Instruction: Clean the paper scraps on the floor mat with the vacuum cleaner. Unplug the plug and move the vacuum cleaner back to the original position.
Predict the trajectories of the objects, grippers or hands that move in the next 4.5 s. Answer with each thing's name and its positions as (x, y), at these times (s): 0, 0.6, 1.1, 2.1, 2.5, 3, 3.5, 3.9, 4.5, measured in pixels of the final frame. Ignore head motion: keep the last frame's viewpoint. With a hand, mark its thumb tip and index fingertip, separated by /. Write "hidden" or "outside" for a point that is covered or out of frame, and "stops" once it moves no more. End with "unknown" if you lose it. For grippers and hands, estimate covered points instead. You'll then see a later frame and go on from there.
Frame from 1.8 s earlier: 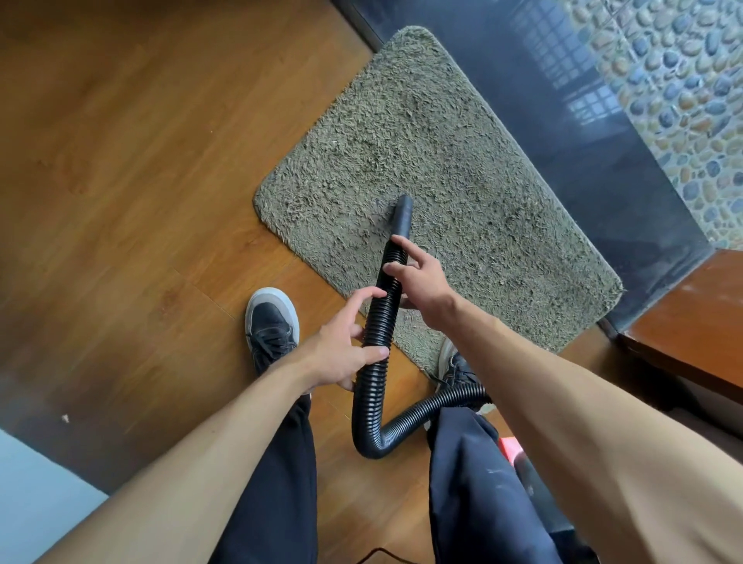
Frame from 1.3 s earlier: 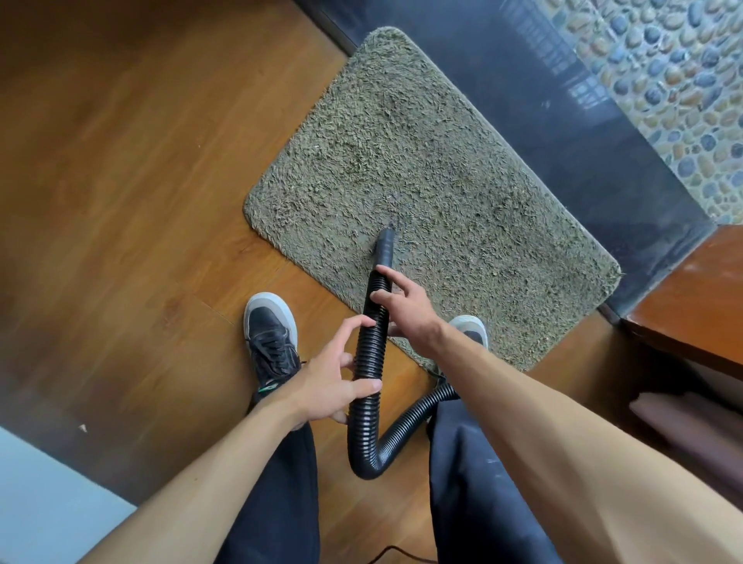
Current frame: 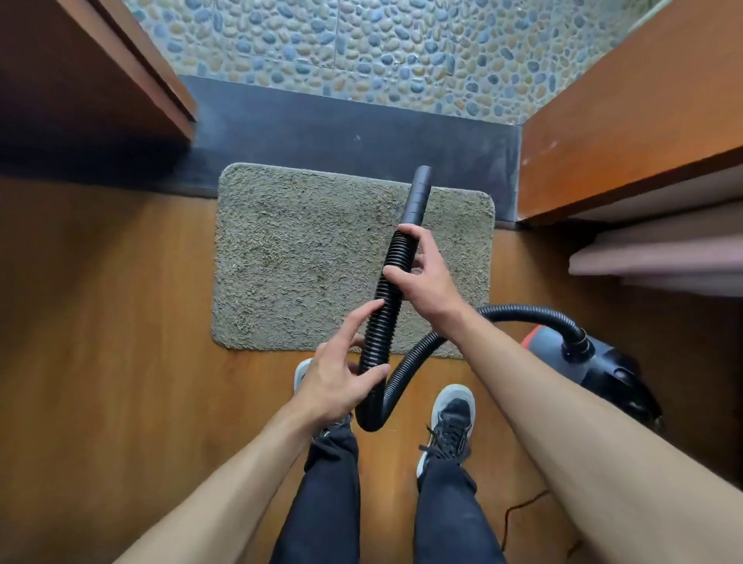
black ribbed vacuum hose: (376, 349) (555, 462) outside (555, 493) (522, 469) (499, 461) (500, 462) (501, 464) (486, 472)
left hand: (388, 364)/(381, 296) (542, 472)/(595, 423) outside/(695, 555) (580, 522)/(616, 522) (554, 501)/(579, 497) (534, 484)/(550, 476) (535, 479)/(554, 474) (535, 483)/(554, 474) (522, 493)/(541, 477)
right hand: (386, 271)/(396, 231) (580, 386)/(610, 353) (695, 519)/(741, 507) (622, 534)/(642, 544) (578, 503)/(594, 512) (598, 477)/(600, 476) (605, 427)/(637, 420) (627, 445)/(640, 439) (539, 482)/(552, 479)

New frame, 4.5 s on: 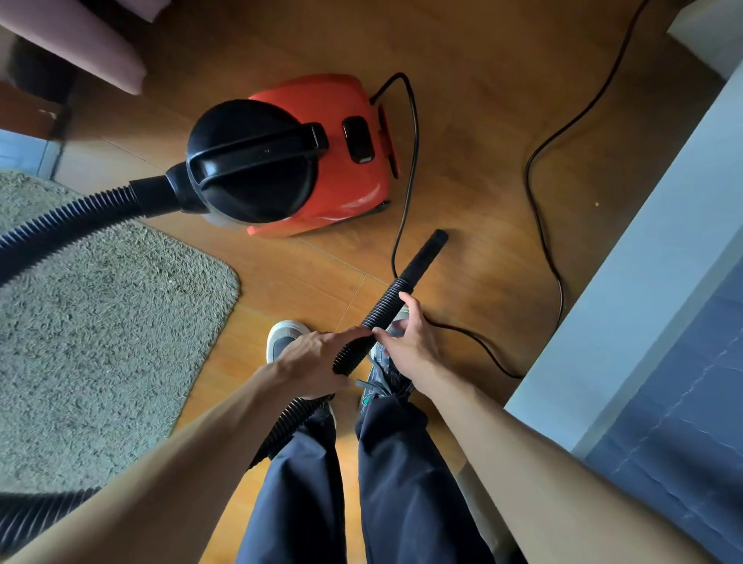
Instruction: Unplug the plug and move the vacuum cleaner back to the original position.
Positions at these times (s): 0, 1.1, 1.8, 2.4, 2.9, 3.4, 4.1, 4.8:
black ribbed vacuum hose: (293, 419) (280, 408) (489, 287) stops
left hand: (352, 378)/(371, 322) (322, 397)/(343, 354) outside/(339, 450) unknown
right hand: (374, 328)/(400, 292) (362, 350)/(389, 316) outside/(635, 476) unknown

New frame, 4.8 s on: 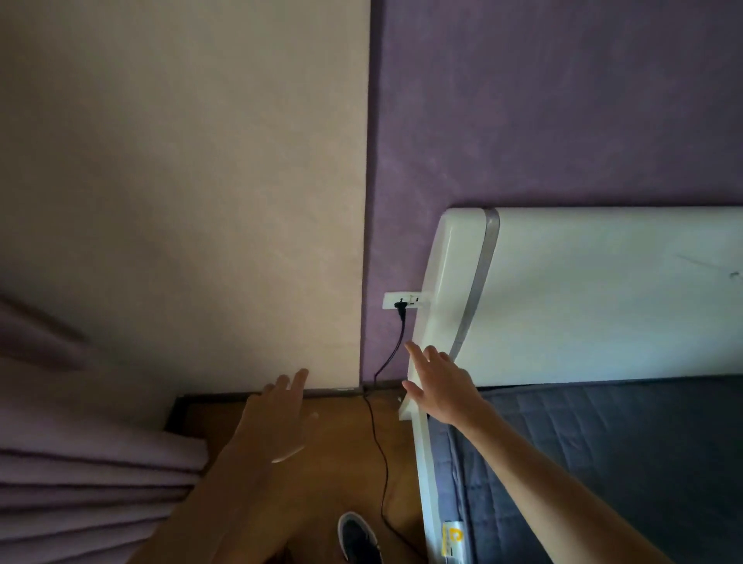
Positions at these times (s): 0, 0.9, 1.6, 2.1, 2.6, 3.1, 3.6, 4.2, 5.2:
black power cord with plug: (402, 309) (402, 309) (401, 309) (401, 309) (400, 313) (372, 335) (293, 413) outside outside
left hand: (319, 404)/(305, 359) (392, 389)/(392, 364) (382, 397)/(384, 394) (389, 402)/(388, 407) (394, 408)/(395, 406) (369, 439)/(372, 433) (304, 539)/(302, 553) outside outside
right hand: (401, 376)/(407, 334) (393, 322)/(401, 309) (396, 324)/(404, 318) (403, 318)/(405, 319) (401, 324)/(403, 324) (372, 343)/(378, 337) (293, 440)/(293, 422) outside outside

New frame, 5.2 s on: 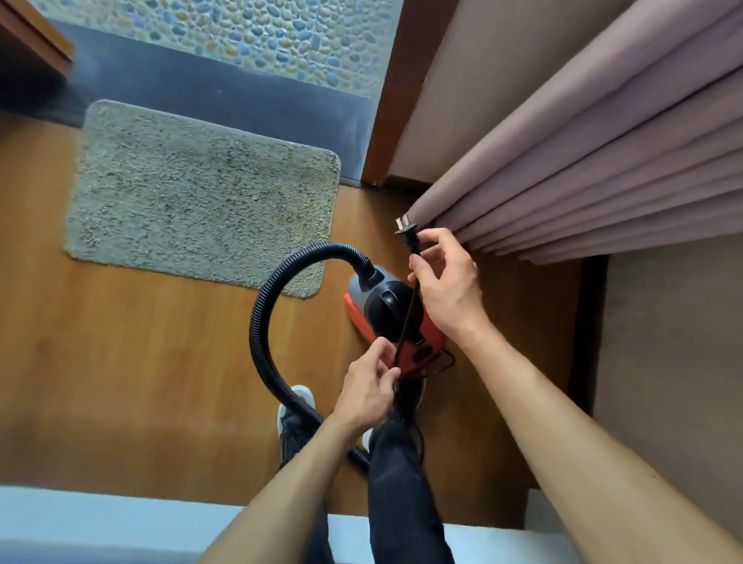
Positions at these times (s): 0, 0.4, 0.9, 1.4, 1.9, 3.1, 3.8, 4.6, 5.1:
red canister vacuum cleaner: (392, 316) (392, 316) (392, 316) (392, 316) (392, 316) (392, 317) (395, 314) (306, 229) hidden
black ribbed vacuum hose: (260, 343) (260, 343) (260, 343) (260, 343) (260, 343) (263, 364) (267, 353) outside hidden
black power cord with plug: (410, 237) (367, 255) (362, 269) (391, 282) (390, 300) (384, 298) (381, 291) (157, 73) hidden
left hand: (394, 368)/(393, 365) (353, 387)/(353, 383) (361, 398)/(360, 395) (415, 382)/(414, 380) (436, 374)/(434, 369) (290, 385)/(261, 384) (291, 367)/(271, 367) outside unknown
right hand: (413, 256)/(411, 239) (367, 277)/(367, 260) (363, 289)/(360, 270) (399, 291)/(396, 281) (394, 306)/(391, 297) (390, 302)/(391, 297) (382, 302)/(390, 290) (180, 116)/(216, 102) unknown

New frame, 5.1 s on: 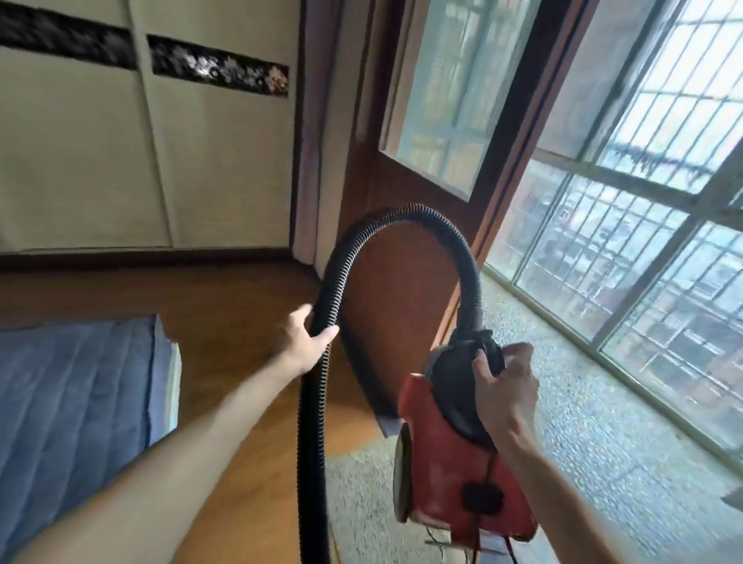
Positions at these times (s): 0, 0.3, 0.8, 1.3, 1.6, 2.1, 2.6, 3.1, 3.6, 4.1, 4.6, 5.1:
red canister vacuum cleaner: (462, 440) (410, 302) (352, 222) (325, 191) (306, 178) (287, 151) (296, 138) (298, 126) (272, 121) (253, 108) (250, 108) (255, 104)
black ribbed vacuum hose: (330, 297) (276, 192) (221, 123) (196, 99) (194, 97) (200, 92) (228, 91) (235, 84) (219, 87) (209, 77) (215, 81) (232, 83)
black power cord with plug: (485, 345) (443, 207) (371, 134) (329, 119) (311, 114) (298, 104) (307, 98) (304, 91) (280, 90) (264, 81) (261, 86) (270, 86)
left hand: (335, 326)/(306, 305) (283, 209)/(260, 197) (233, 141)/(199, 124) (212, 118)/(183, 109) (213, 119)/(193, 118) (213, 107)/(202, 104) (236, 102)/(227, 102) (242, 94)/(234, 94) (226, 91)/(217, 90) (214, 82)/(208, 81) (219, 88)/(215, 86) (233, 87)/(231, 85)
right hand: (483, 346)/(502, 352) (436, 205)/(457, 210) (363, 133)/(384, 139) (320, 118)/(338, 121) (306, 114)/(320, 119) (294, 105)/(305, 111) (302, 98)/(311, 104) (300, 92)/(308, 96) (276, 91)/(285, 95) (260, 83)/(268, 86) (259, 88)/(264, 88) (268, 87)/(273, 88)

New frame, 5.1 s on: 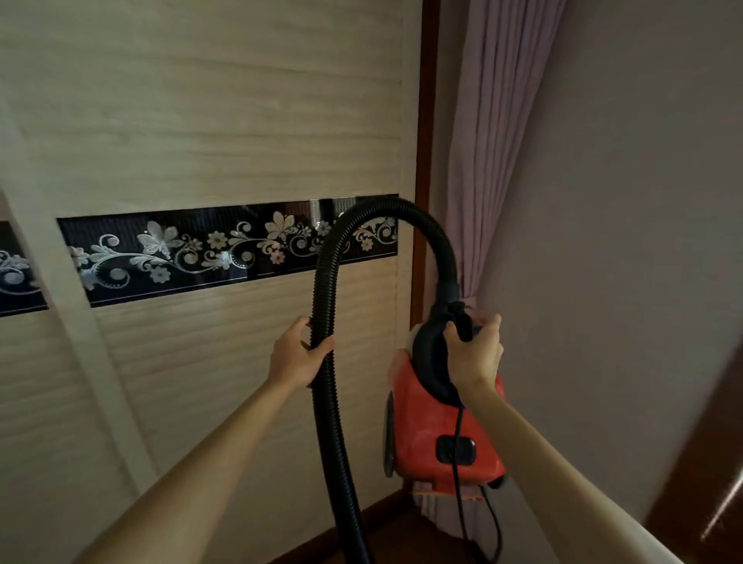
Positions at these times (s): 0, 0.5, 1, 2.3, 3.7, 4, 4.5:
red canister vacuum cleaner: (443, 409) (435, 395) (444, 431) (462, 431) (427, 561) outside outside
black ribbed vacuum hose: (323, 316) (368, 295) (425, 317) (454, 347) (419, 491) (421, 508) (427, 526)
black power cord with plug: (460, 317) (473, 320) (504, 362) (515, 390) (463, 548) outside outside
left hand: (335, 337)/(321, 327) (376, 309)/(367, 305) (426, 328)/(423, 316) (451, 359)/(455, 350) (411, 508)/(416, 500) (415, 524)/(418, 518) (422, 539)/(422, 533)
right hand: (455, 323)/(471, 323) (467, 324)/(480, 332) (494, 366)/(507, 377) (505, 392)/(518, 400) (451, 548)/(458, 557) outside outside

